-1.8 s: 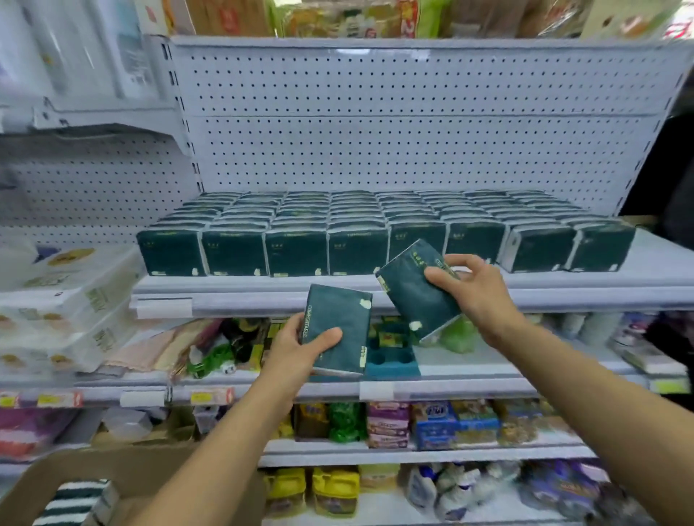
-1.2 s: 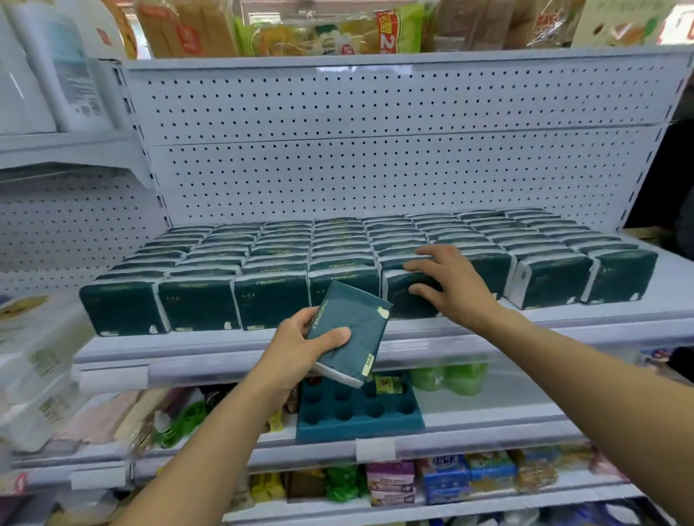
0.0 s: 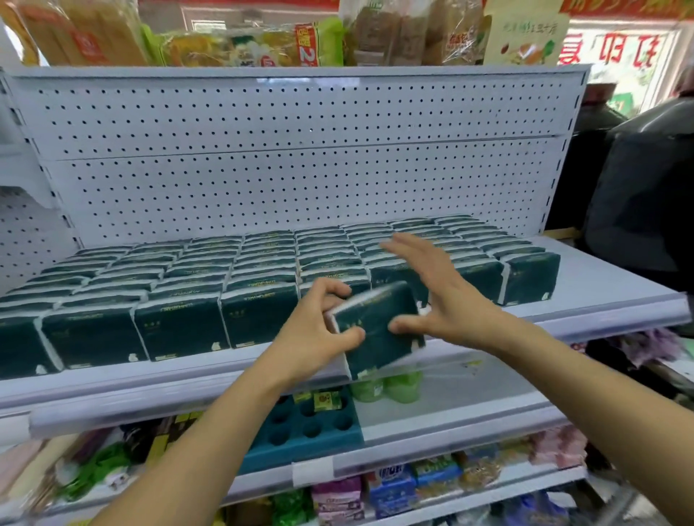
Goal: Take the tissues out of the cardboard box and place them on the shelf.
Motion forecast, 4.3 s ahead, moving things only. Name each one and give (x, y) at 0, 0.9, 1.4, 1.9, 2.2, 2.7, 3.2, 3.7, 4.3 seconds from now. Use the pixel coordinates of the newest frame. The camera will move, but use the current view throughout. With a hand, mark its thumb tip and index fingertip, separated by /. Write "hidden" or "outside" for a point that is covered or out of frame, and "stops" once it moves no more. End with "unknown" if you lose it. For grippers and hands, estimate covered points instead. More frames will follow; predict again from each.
dark green tissue pack: (376, 329) (406, 299) (399, 297) (406, 294) (406, 294) (406, 294) (406, 294) hidden hidden
left hand: (364, 327)/(351, 295) (330, 312)/(328, 263) (329, 309)/(329, 260) (374, 313)/(358, 264) (440, 307)/(439, 257) (444, 296)/(442, 248) (381, 365)/(364, 322) outside outside
right hand: (386, 323)/(379, 254) (411, 291)/(407, 267) (394, 302)/(387, 254) (467, 275)/(509, 229) (525, 276)/(578, 251) (524, 271)/(563, 250) (424, 344)/(423, 304) outside/(72, 515) outside

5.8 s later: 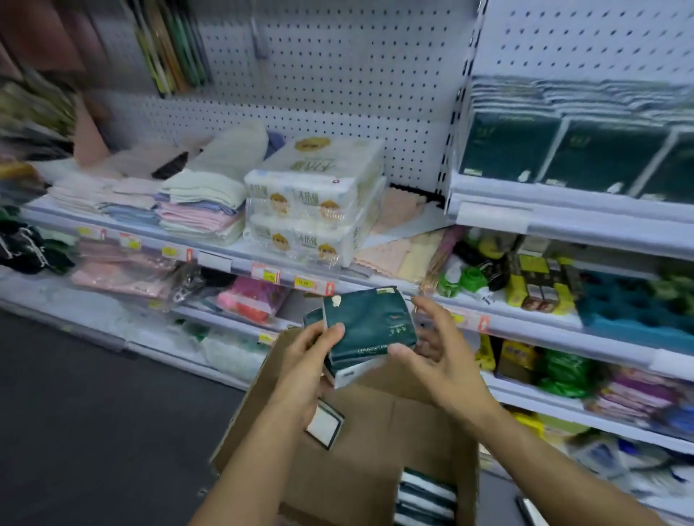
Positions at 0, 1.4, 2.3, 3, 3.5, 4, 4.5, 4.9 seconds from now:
dark green tissue pack: (369, 322) (507, 152) (514, 154) stops
dark green tissue pack: (345, 364) (438, 199) (588, 202) (613, 161) (601, 161) (608, 164) stops
left hand: (345, 329)/(347, 330) (430, 205)/(383, 176) (511, 160)/(503, 138) (517, 159)/(503, 94) (523, 157)/(513, 97) (499, 225)/(492, 184) (335, 416)/(329, 396) (316, 411)/(308, 407)
right hand: (393, 341)/(407, 298) (493, 147)/(492, 114) (600, 201)/(609, 174) (628, 161)/(680, 109) (610, 161)/(632, 118) (569, 237)/(578, 197) (419, 427)/(414, 410) (354, 397)/(352, 389)

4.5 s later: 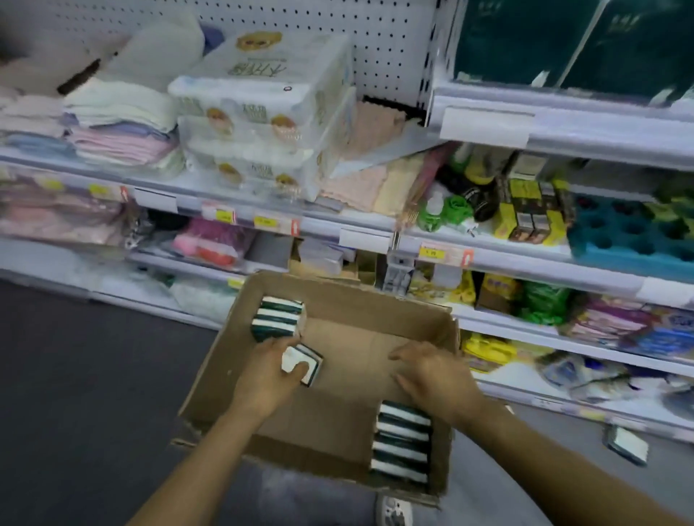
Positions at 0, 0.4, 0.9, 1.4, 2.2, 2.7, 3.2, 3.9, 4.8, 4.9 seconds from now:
dark green tissue pack: (303, 363) (298, 357) (308, 365) (277, 374) (263, 351) (376, 287) (639, 150) (679, 113) outside outside
dark green tissue pack: (274, 328) (274, 328) (274, 328) (272, 332) (302, 321) (436, 263) outside outside outside outside
left hand: (305, 365)/(298, 344) (290, 356)/(282, 352) (302, 360)/(285, 353) (267, 365)/(253, 368) (257, 333)/(243, 334) (394, 272)/(370, 238) (624, 156)/(586, 108) (642, 120)/(619, 88) outside outside
right hand: (393, 372)/(388, 354) (329, 340)/(327, 332) (283, 326)/(287, 317) (288, 322)/(291, 322) (327, 302)/(321, 301) (440, 263)/(448, 246) outside outside outside outside

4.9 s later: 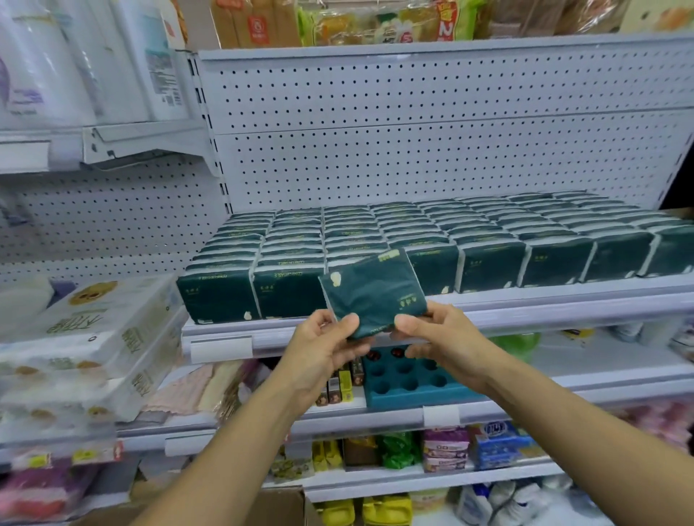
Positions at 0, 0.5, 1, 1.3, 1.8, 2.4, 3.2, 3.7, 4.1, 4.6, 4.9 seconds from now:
dark green tissue pack: (373, 293) (451, 256) (435, 276) (428, 278) stops
dark green tissue pack: outside outside outside outside outside outside outside outside (190, 464) (379, 411) (536, 338)
dark green tissue pack: outside outside outside outside outside outside outside outside (135, 503) (337, 460) (432, 408)
left hand: (357, 319)/(356, 318) (353, 304)/(349, 261) (361, 281)/(360, 241) (359, 284)/(358, 246) (322, 347)/(308, 303) outside outside outside (141, 496)/(143, 489) (344, 444)/(333, 428) (430, 398)/(421, 389)
right hand: (392, 322)/(389, 315) (457, 249)/(463, 235) (436, 273)/(430, 255) (428, 268)/(421, 244) (365, 317)/(364, 285) outside/(149, 518) outside (162, 517)/(156, 525) (221, 463)/(201, 450) (395, 431)/(399, 390) (553, 352)/(558, 318)

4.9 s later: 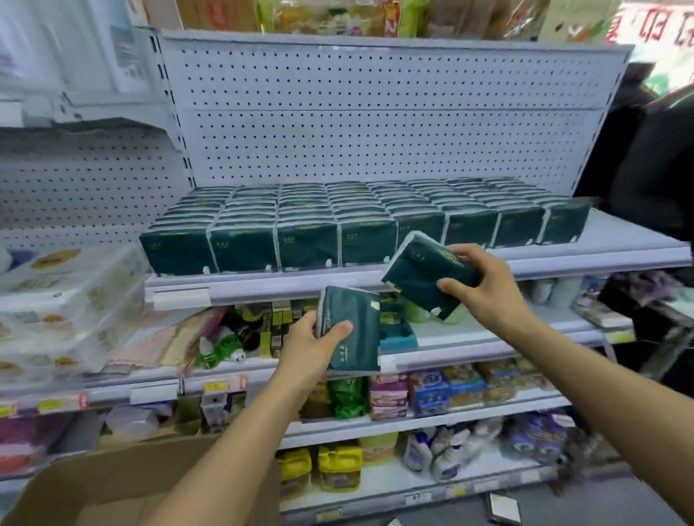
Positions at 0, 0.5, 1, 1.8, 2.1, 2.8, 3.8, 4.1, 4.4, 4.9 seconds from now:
dark green tissue pack: (429, 274) (435, 234) (422, 236) (429, 238) stops
dark green tissue pack: (350, 329) (375, 286) (392, 282) (499, 228) (487, 231) (478, 234) stops
left hand: (348, 320)/(343, 316) (371, 269)/(369, 266) (386, 259)/(391, 266) (439, 234)/(432, 201) (429, 239)/(433, 201) (453, 239)/(435, 207) (138, 516)/(133, 478) outside outside outside
right hand: (439, 283)/(442, 257) (447, 234)/(443, 214) (430, 238)/(429, 215) (512, 221)/(514, 209) (499, 226)/(501, 215) (485, 227)/(482, 200) (198, 490)/(197, 474) outside outside outside

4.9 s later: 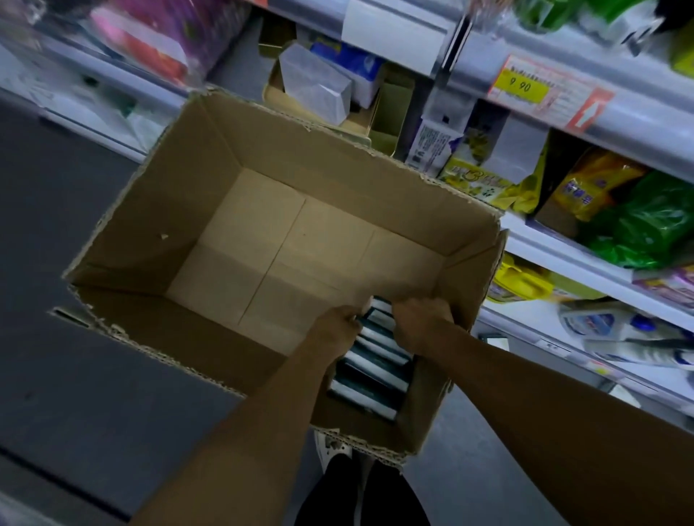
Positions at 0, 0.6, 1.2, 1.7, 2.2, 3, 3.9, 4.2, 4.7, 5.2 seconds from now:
dark green tissue pack: (387, 312) (416, 274) hidden hidden hidden hidden hidden hidden hidden hidden
dark green tissue pack: (376, 339) (342, 295) hidden hidden hidden hidden hidden hidden hidden hidden
left hand: (356, 319)/(357, 313) (325, 301)/(289, 252) unknown
right hand: (405, 322)/(408, 330) (431, 280)/(435, 266) unknown

